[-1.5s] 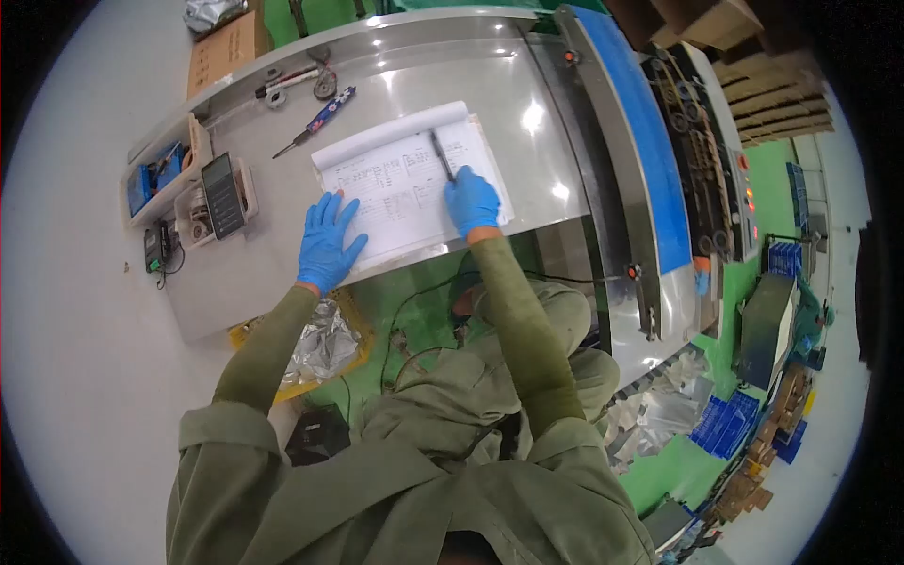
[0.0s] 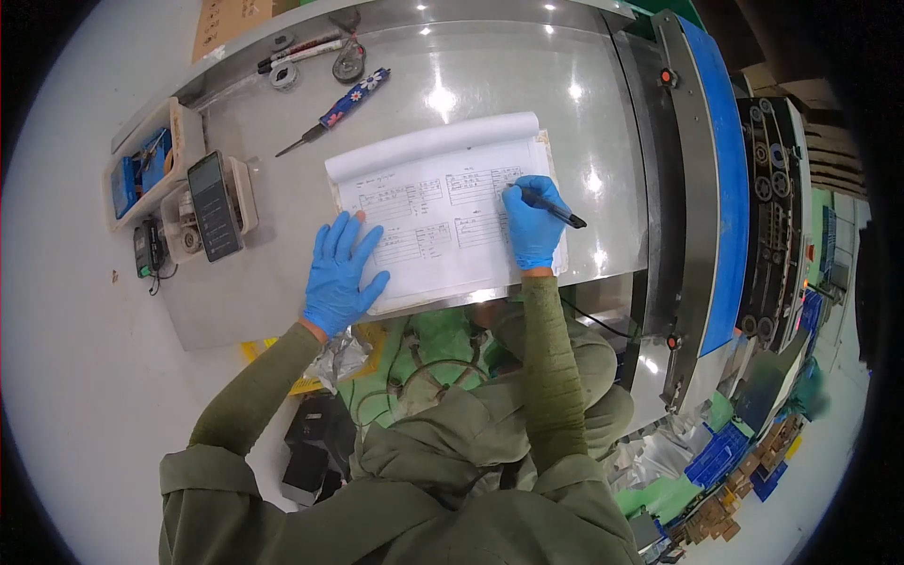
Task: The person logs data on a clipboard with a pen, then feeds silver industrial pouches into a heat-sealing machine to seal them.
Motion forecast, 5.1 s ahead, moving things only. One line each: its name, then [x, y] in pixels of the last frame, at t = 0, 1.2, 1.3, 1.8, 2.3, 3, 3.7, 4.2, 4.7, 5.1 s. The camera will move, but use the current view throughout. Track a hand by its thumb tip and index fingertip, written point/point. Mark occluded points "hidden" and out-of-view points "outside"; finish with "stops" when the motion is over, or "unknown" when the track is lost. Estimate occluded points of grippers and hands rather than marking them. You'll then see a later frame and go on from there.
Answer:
black pen: [548, 206] [521, 209] stops
blue plastic crate of pouches: [675, 455] [675, 455] [631, 467] [630, 449] [623, 472] [624, 482] stops
silver foil pouch: hidden [665, 515] [665, 515] [665, 515] [665, 515] [665, 515] [631, 495] [636, 493] outside [769, 489]
right hand: [513, 190]/[518, 187] [589, 504]/[586, 505] [578, 492]/[581, 495] [579, 460]/[581, 458] [556, 466]/[558, 463] [539, 503]/[537, 507] [643, 485]/[642, 487] [632, 493]/[627, 496] [732, 562]/[727, 562] [770, 518]/[781, 524]

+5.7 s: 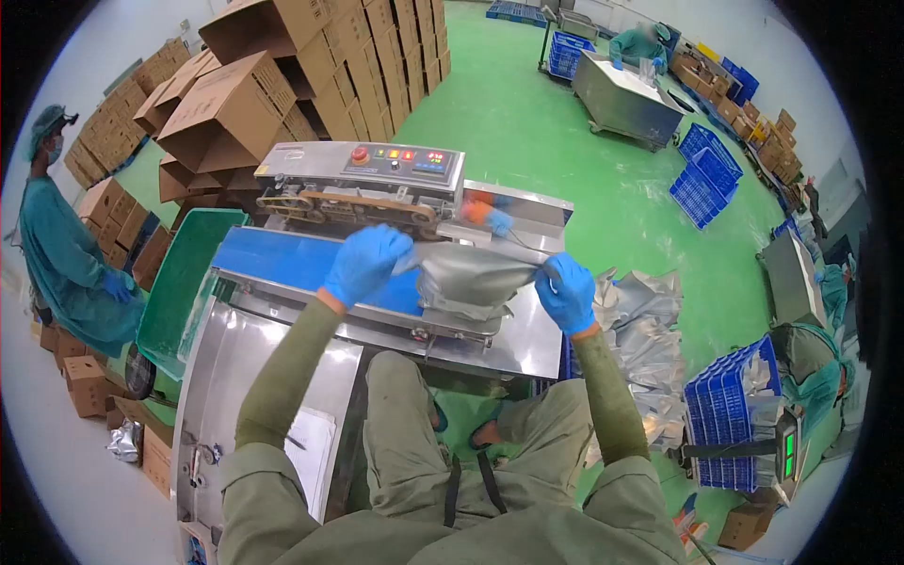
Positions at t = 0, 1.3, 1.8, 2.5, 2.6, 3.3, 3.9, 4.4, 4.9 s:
silver foil pouch: [470, 280] [382, 280] [387, 254] [284, 263] [284, 263] [284, 263] hidden hidden hidden
silver foil pouch: hidden hidden [656, 316] [481, 248] [489, 257] [487, 277] [442, 289] [392, 276] [392, 276]
left hand: [402, 257]/[407, 239] [350, 230]/[351, 239] [384, 294]/[384, 287] [468, 306]/[452, 254] [464, 302]/[458, 260] [442, 244]/[443, 253] [410, 239]/[408, 245] [316, 269]/[314, 263] [472, 367]/[465, 334]
right hand: [537, 273]/[542, 268] [484, 236]/[477, 248] [632, 329]/[639, 336] [528, 266]/[541, 244] [518, 266]/[522, 257] [544, 263]/[542, 263] [493, 236]/[490, 253] [633, 391]/[636, 401] [663, 369]/[672, 378]

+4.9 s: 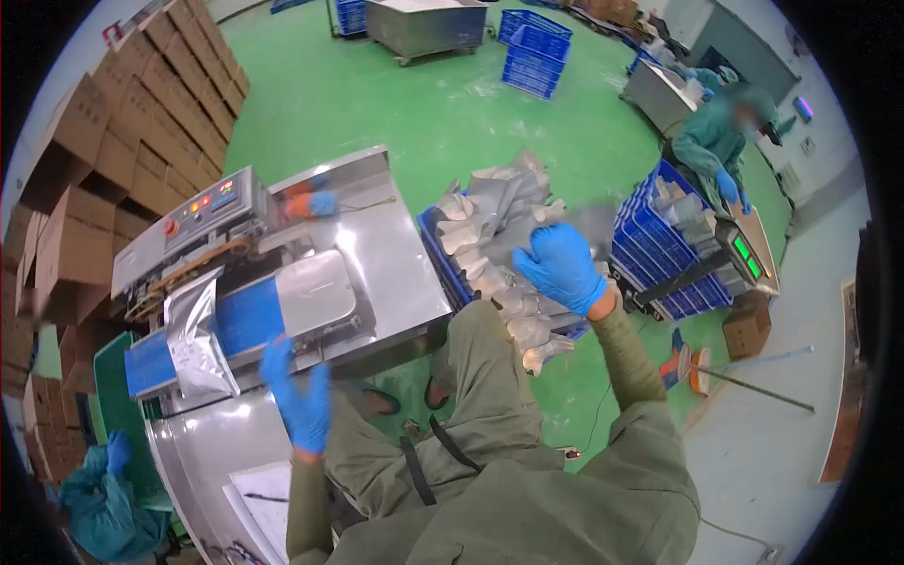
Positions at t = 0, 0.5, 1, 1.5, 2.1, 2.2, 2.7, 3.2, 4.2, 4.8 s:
silver foil pouch: [582, 237] [293, 244] [323, 285] [327, 288] [254, 328] [240, 344] [191, 350] [191, 350] [191, 350] hidden
silver foil pouch: hidden hidden hidden hidden hidden hidden [469, 135] [266, 271] [299, 298] [271, 311]
left hand: [319, 363]/[291, 339] [301, 308]/[266, 277] [231, 320]/[231, 294] [254, 269]/[263, 282] [208, 289]/[219, 293] [189, 316]/[197, 315] [270, 301]/[265, 289] [297, 310]/[254, 280] [251, 269]/[257, 281] [230, 279]/[231, 284]
right hand: [519, 256]/[538, 258] [271, 237]/[269, 213] [346, 249]/[342, 239] [323, 225]/[324, 236] [286, 225]/[285, 238] [369, 195]/[370, 193] [442, 159]/[454, 161] [296, 238]/[273, 184] [329, 223]/[336, 239] [291, 240]/[296, 252]

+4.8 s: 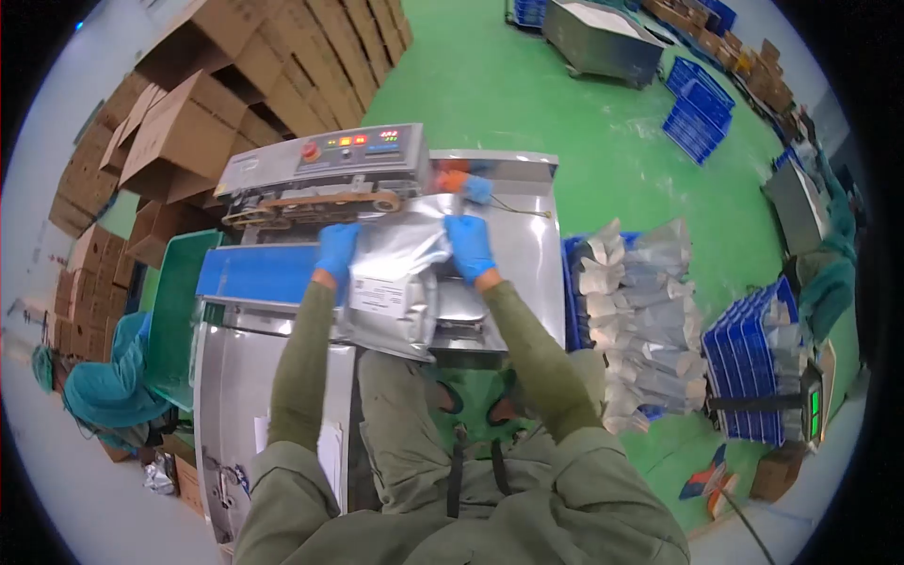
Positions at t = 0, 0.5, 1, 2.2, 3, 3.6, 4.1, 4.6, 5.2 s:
silver foil pouch: [395, 282] [330, 273] [290, 269] [290, 269] hidden hidden hidden hidden hidden
silver foil pouch: hidden hidden [615, 199] [421, 245] [441, 284] [282, 276] stops
silver foil pouch: hidden hidden hidden hidden hidden [616, 245] [670, 202] [353, 302] [312, 353]
left hand: [358, 228]/[357, 233] [277, 246]/[282, 248] [427, 292]/[417, 267] [377, 252]/[371, 229] [396, 231]/[395, 246] [295, 255]/[296, 252] [503, 301]/[479, 245] [425, 281]/[423, 245] [378, 236]/[379, 235]
right hand: [447, 220]/[446, 234] [572, 230]/[580, 235] [600, 195]/[612, 196] [498, 230]/[499, 225] [490, 221]/[493, 238] [573, 268]/[580, 269] [583, 220]/[589, 204] [489, 244]/[491, 221] [531, 239]/[526, 241]

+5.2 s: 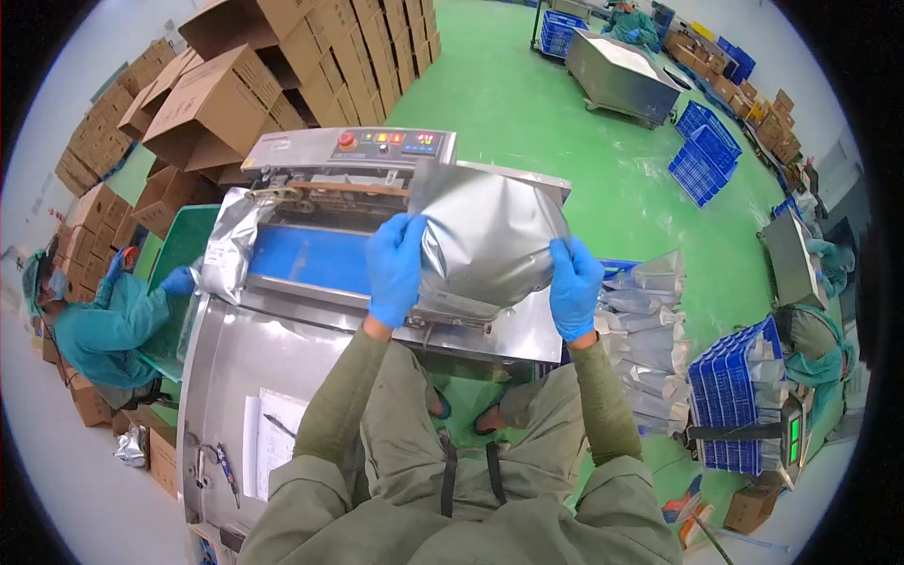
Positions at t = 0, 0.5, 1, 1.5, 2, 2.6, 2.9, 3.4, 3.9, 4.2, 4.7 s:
silver foil pouch: [484, 240] [440, 263] [217, 247] [217, 247] [217, 247] [217, 247] [217, 247] hidden hidden hidden hidden
silver foil pouch: hidden hidden [604, 333] [655, 245] [484, 235] [477, 272] [476, 280] [428, 279] [364, 269] [329, 265] [283, 256]
left hand: [422, 221]/[420, 222] [405, 226]/[405, 236] [328, 231]/[327, 225] [530, 310]/[533, 265] [454, 283]/[453, 254] [419, 240]/[423, 226] [431, 230]/[430, 242] [392, 223]/[392, 230] [314, 224]/[314, 228] [269, 293]/[260, 288] [243, 294]/[259, 298]
right hand: [554, 244]/[548, 246] [498, 225]/[494, 239] [577, 312]/[586, 315] [602, 252]/[615, 254] [524, 250]/[532, 228] [549, 258]/[548, 247] [538, 232]/[531, 247] [477, 229]/[477, 236] [511, 257]/[505, 258] [588, 363]/[600, 357] [581, 332]/[589, 326]

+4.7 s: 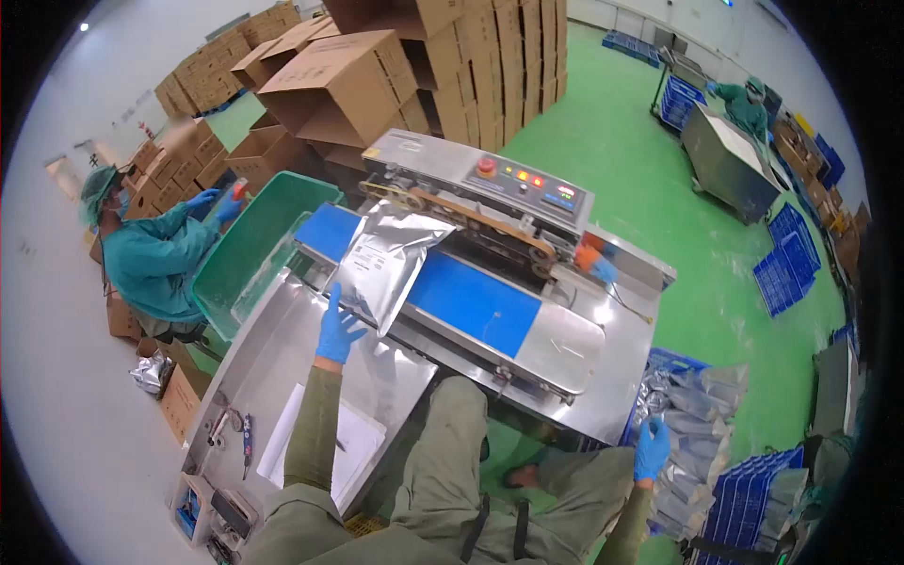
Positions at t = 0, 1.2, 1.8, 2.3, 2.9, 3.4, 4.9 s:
silver foil pouch: [387, 263] [332, 264] [584, 355] [568, 356] [545, 344] [562, 351] [524, 337]
left hand: [335, 289]/[347, 296] [287, 311]/[291, 298] [513, 381]/[494, 364] [547, 294]/[544, 302] [531, 277]/[527, 282] [557, 270]/[556, 271] [512, 256]/[508, 260]
right hand: [647, 426]/[655, 421] [568, 409]/[569, 402] [657, 344]/[641, 352] [645, 325]/[634, 337] [625, 313]/[616, 328] [638, 336]/[628, 349] [601, 300]/[595, 309]

